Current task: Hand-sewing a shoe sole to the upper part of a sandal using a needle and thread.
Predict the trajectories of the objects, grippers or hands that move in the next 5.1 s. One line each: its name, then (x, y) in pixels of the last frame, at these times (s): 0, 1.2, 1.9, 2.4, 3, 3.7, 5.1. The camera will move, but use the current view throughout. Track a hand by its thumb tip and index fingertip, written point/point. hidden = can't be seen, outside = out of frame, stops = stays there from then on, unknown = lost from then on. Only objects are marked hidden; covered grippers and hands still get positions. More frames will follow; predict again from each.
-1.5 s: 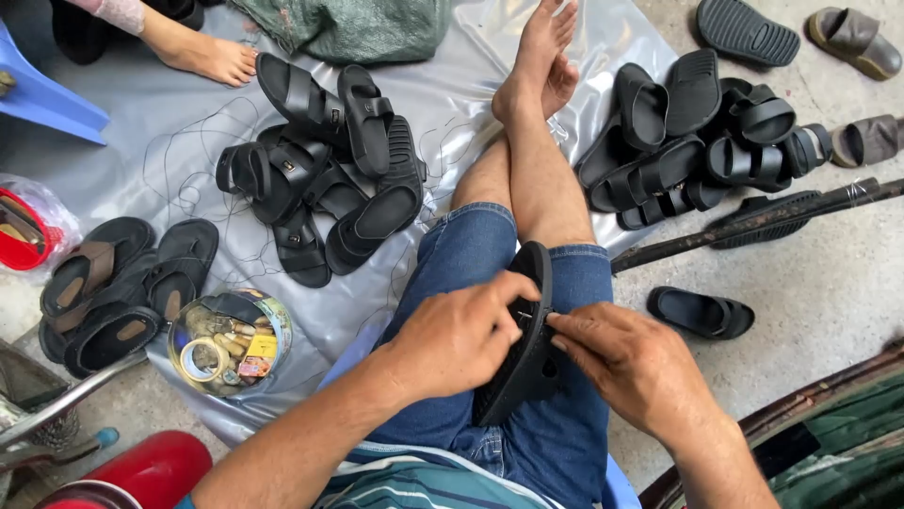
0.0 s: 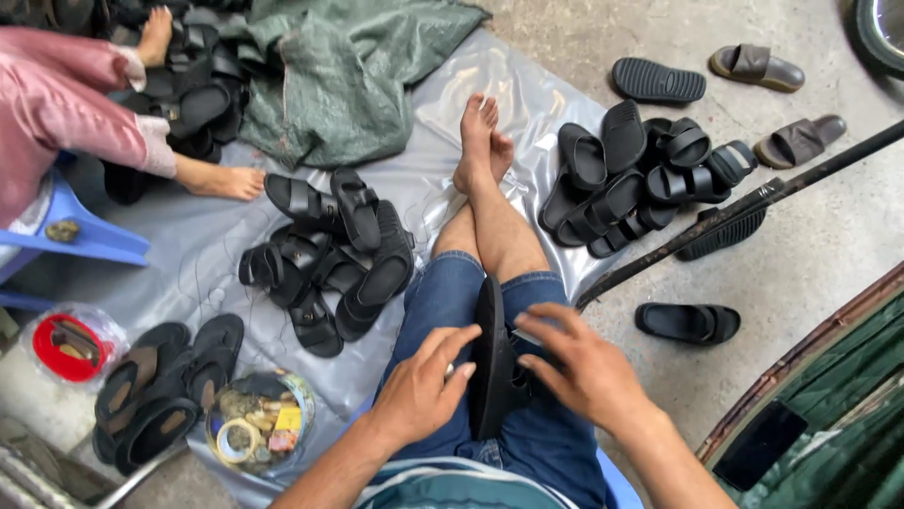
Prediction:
black two-strap slide sandal: (493, 359) (493, 359) (489, 352) (488, 338) (488, 340) (484, 354) (474, 347)
sewing awl needle: (525, 336) (535, 334) (509, 338) (504, 332) (506, 336) (501, 336) (507, 326)
left hand: (465, 372)/(473, 328) (381, 320)/(396, 343) (488, 363)/(482, 341) (484, 365)/(484, 341) (478, 373)/(481, 352) (462, 345)/(457, 317) (476, 367)/(478, 359)
right hand: (529, 366)/(517, 322) (533, 353)/(521, 324) (533, 344)/(501, 334) (534, 345)/(502, 333) (521, 345)/(510, 332) (518, 353)/(503, 334) (510, 353)/(517, 348)

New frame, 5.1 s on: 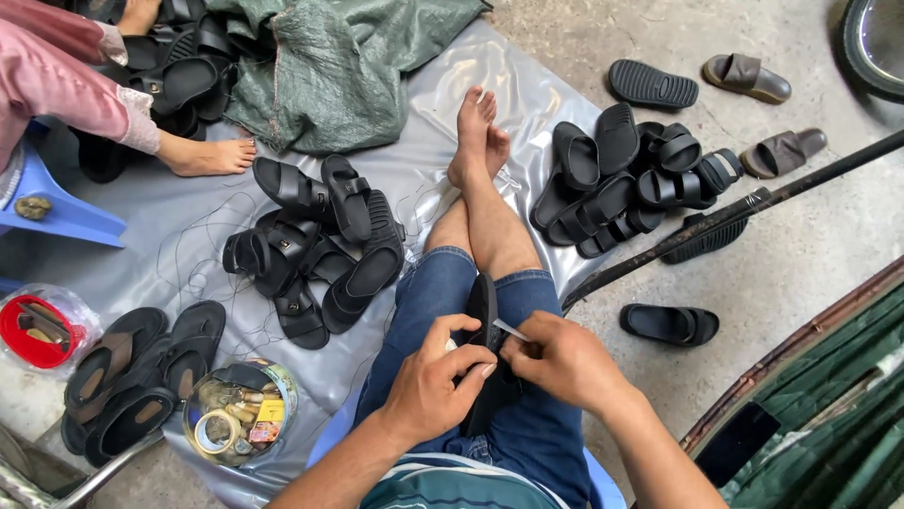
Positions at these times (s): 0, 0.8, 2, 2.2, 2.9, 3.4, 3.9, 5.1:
sewing awl needle: (514, 332) (517, 323) (530, 340) (515, 337) (508, 336) (508, 335) (509, 331) (546, 316)
left hand: (485, 374)/(487, 366) (419, 372)/(449, 380) (413, 351)/(442, 323) (363, 313)/(359, 304) (485, 370)/(479, 348) (489, 367)/(488, 345) (491, 362)/(492, 344) (496, 352)/(499, 329)
right hand: (516, 360)/(522, 355) (514, 335)/(506, 326) (516, 366)/(509, 331) (545, 358)/(515, 337) (552, 347)/(503, 338) (540, 346)/(508, 334) (524, 340)/(513, 330) (586, 349)/(538, 317)

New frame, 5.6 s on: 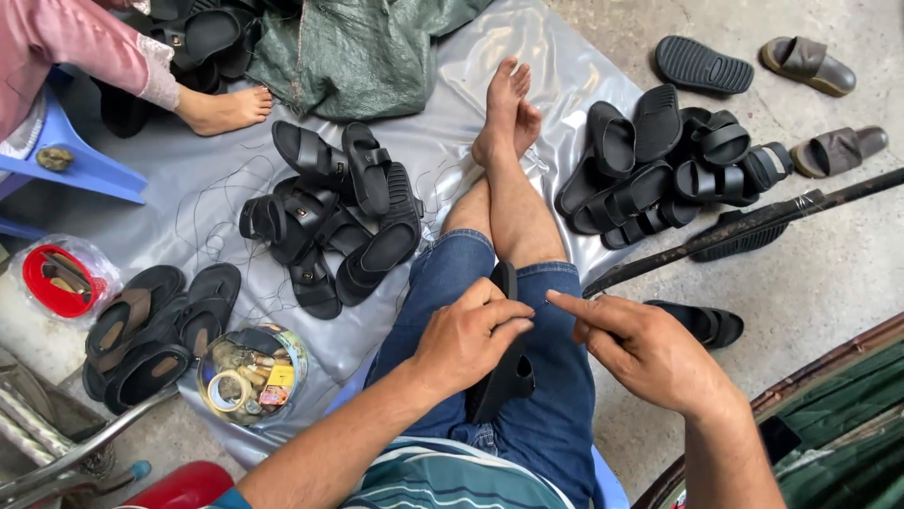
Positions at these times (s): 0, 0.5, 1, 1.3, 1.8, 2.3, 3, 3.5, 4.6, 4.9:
black two-strap slide sandal: (503, 351) (507, 352) (501, 353) (501, 348) (484, 345) (496, 354) (499, 350) (503, 350) (500, 346) (498, 343)
sewing awl needle: (557, 301) (557, 311) (537, 336) (527, 331) (558, 301) (536, 317) (528, 331) stops
left hand: (524, 327)/(525, 317) (522, 325)/(526, 314) (505, 324)/(514, 318) (498, 363)/(503, 353) (457, 387)/(483, 407) (488, 337)/(497, 320) (494, 354)/(503, 298) (507, 353)/(510, 301) (472, 352)/(477, 349) (507, 351)/(517, 347)
right hand: (594, 340)/(551, 302) (543, 320)/(539, 310) (533, 330)/(532, 353) (531, 341)/(533, 338) (544, 300)/(539, 301) (552, 297)/(552, 305) (559, 349)/(526, 333) (563, 355)/(528, 335) (549, 351)/(536, 331) (541, 349)/(526, 329)

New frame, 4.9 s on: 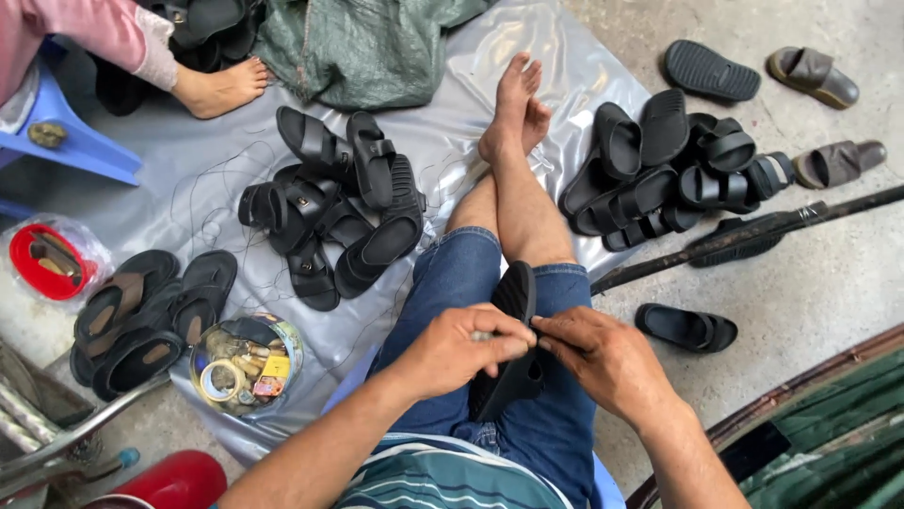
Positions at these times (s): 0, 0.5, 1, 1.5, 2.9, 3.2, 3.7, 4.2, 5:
black two-strap slide sandal: (510, 339) (513, 344) (515, 354) (521, 344) (506, 336) (553, 359) (509, 330) (500, 310) (508, 337)
sewing awl needle: (540, 329) (537, 323) (582, 325) (555, 307) hidden hidden hidden hidden hidden
red thread snips: hidden hidden hidden hidden outside outside (657, 469) (647, 489) (588, 393)
left hand: (518, 348)/(528, 344) (496, 328)/(531, 302) (537, 338)/(546, 316) (516, 300)/(516, 297) (482, 319)/(497, 299) (414, 245)/(412, 291) (521, 341)/(492, 278) (485, 342)/(470, 287) (487, 338)/(500, 325)
right hand: (551, 347)/(536, 326) (560, 353)/(534, 320) (615, 357)/(575, 322) (569, 318)/(553, 306) (542, 312)/(533, 309) (597, 381)/(589, 369) (637, 470)/(644, 471) (620, 449)/(623, 442) (580, 82)/(576, 73)

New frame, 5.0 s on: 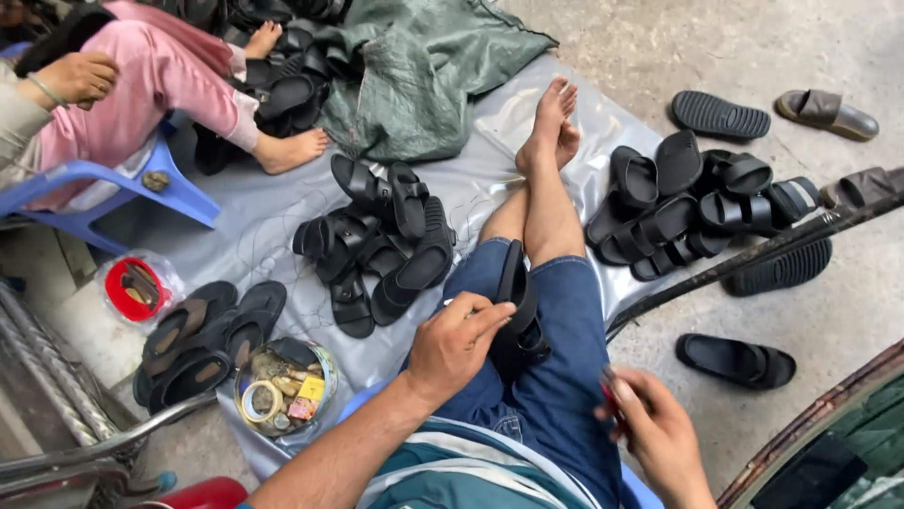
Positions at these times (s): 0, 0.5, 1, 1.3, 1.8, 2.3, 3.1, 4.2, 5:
black two-strap slide sandal: (517, 311) (517, 294) (511, 289) (510, 293) (524, 313) (568, 318) (586, 297) (557, 270) (539, 331)
red thread snips: (613, 400) (545, 321) (531, 307) (528, 312) (591, 337) (647, 367) (629, 343) (612, 388) (561, 422)
left hand: (501, 322)/(511, 308) (499, 305)/(500, 301) (494, 302)/(495, 302) (496, 306)/(499, 308) (498, 327)/(512, 295) (567, 337)/(576, 328) (594, 336)/(597, 321) (473, 309)/(503, 314) (513, 334)/(531, 328)
right hand: (566, 131)/(563, 127) (529, 329)/(535, 303) (520, 316)/(526, 295) (517, 319)/(520, 301) (581, 346)/(592, 324) (634, 372)/(648, 350) (625, 355)/(630, 340) (595, 367)/(604, 330) (565, 408)/(556, 387)

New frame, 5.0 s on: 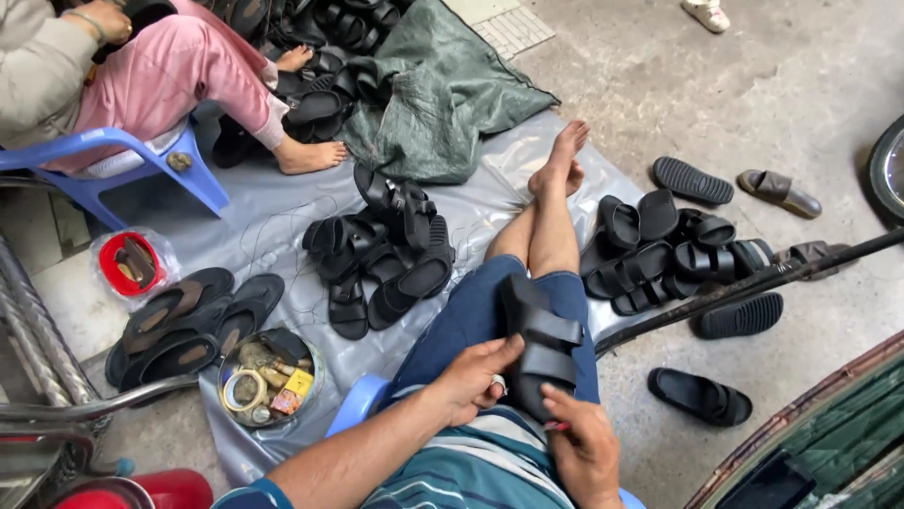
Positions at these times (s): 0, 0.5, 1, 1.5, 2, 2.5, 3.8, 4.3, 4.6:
black two-strap slide sandal: (538, 348) (537, 320) (555, 325) (556, 326) (552, 313) (608, 278) (571, 290) (840, 119) (840, 119)
red thread snips: (557, 426) (567, 413) (580, 399) (581, 399) (573, 383) (651, 327) (603, 360) (678, 292) (664, 338)
left hand: (515, 346)/(528, 349) (507, 367)/(521, 330) (543, 383)/(537, 328) (545, 376)/(542, 328) (529, 361)/(535, 328) (518, 355)/(526, 335) (502, 338)/(515, 348) (638, 235)/(656, 223) (619, 209)/(624, 178)
right hand: (552, 430)/(547, 406) (552, 413)/(553, 389) (562, 399)/(560, 374) (566, 401)/(560, 379) (570, 388)/(564, 382) (638, 329)/(630, 344) (600, 347)/(595, 356) (672, 280)/(652, 296) (643, 332)/(640, 338)

